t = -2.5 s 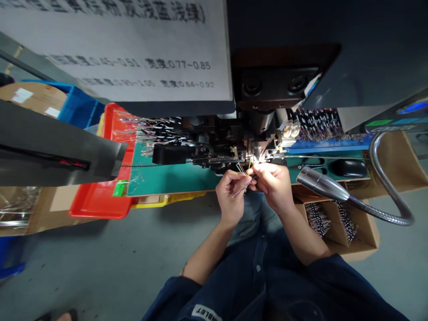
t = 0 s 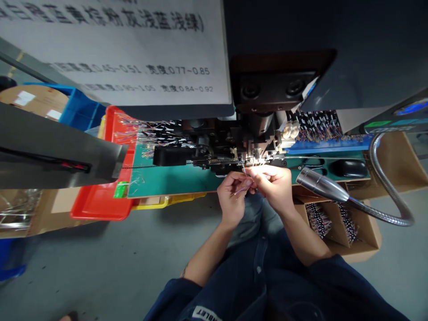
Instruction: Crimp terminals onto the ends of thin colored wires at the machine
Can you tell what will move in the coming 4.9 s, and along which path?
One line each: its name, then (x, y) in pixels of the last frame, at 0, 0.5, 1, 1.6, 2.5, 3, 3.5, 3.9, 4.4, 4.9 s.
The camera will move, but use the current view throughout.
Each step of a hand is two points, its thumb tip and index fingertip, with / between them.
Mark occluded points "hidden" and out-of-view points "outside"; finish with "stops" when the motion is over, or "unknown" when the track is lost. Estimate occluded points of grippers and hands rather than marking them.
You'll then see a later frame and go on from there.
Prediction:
right hand: (248, 170)/(244, 175) (252, 166)/(247, 178) (251, 164)/(246, 177) (249, 175)/(246, 185) (249, 180)/(254, 188) (251, 168)/(247, 178) (252, 164)/(248, 177) (249, 170)/(246, 177) (252, 164)/(248, 175) (252, 169)/(247, 173)

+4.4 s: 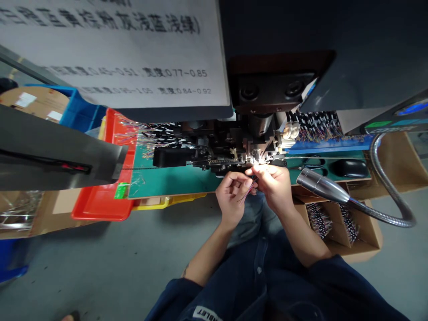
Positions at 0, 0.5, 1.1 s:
short black cable with thin colored wires: (252, 180) (252, 181) (291, 204)
left hand: (251, 178)/(246, 181) (253, 179)/(246, 182) (278, 203)/(274, 200)
right hand: (252, 164)/(248, 176) (251, 169)/(247, 173) (288, 208)/(286, 211)

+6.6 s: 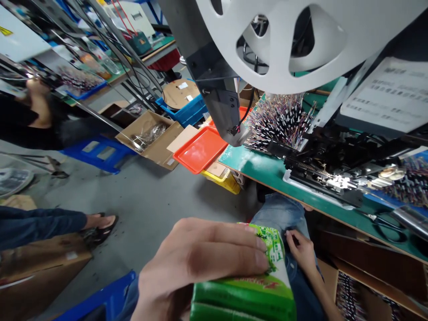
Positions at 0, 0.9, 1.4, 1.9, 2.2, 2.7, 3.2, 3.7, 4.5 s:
green drink carton with straw: (242, 276) (235, 274) (226, 276) (190, 208) (201, 161) (213, 162) stops
left hand: (233, 302)/(267, 271) (232, 292)/(260, 268) (217, 284)/(240, 269) (184, 221)/(186, 200) (203, 157)/(196, 150) (214, 163)/(204, 156) (260, 213)/(261, 209) (288, 224)/(294, 221) (263, 150)/(267, 144)
right hand: (286, 233)/(284, 237) (287, 232)/(285, 236) (286, 232)/(285, 236) (283, 236)/(282, 234) (281, 245)/(282, 242) (283, 235)/(287, 237) (320, 237)/(315, 236) outside (288, 233)/(284, 228)

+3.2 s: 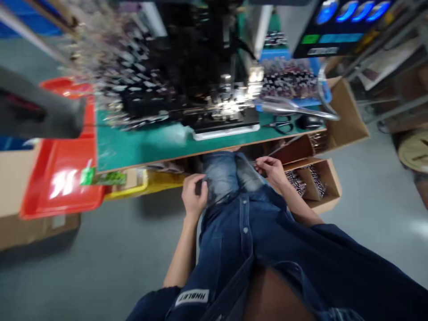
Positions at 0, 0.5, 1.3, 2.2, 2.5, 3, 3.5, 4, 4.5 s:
short black cable with thin colored wires: hidden hidden hidden (221, 162) (231, 157) (232, 156) (225, 153) (235, 149) (234, 147)
left hand: (202, 183)/(201, 178) (226, 172)/(230, 166) (151, 120)/(152, 109) (232, 165)/(222, 170) (223, 150)/(229, 148) (232, 141)/(229, 147) (225, 137)/(220, 150) (240, 145)/(234, 152) (241, 146)/(231, 153)
right hand: (254, 162)/(253, 164) (324, 139)/(323, 142) (237, 178)/(232, 177) (222, 177)/(221, 181) (236, 168)/(233, 184) (263, 141)/(247, 135) (238, 150)/(231, 151) (233, 138)/(236, 144) (232, 143)/(233, 148)

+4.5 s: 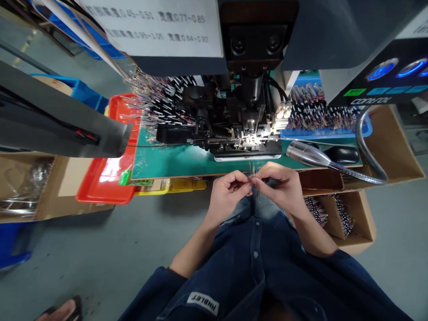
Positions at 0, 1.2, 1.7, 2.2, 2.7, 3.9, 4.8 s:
short black cable with thin colored wires: (253, 183) (250, 173) (247, 166) (247, 160) stops
left hand: (259, 185)/(249, 186) (255, 177)/(247, 179) (248, 163)/(244, 169) (247, 158)/(243, 164) stops
right hand: (251, 180)/(251, 185) (247, 164)/(244, 167) (247, 158)/(239, 161) (247, 144)/(243, 158) stops

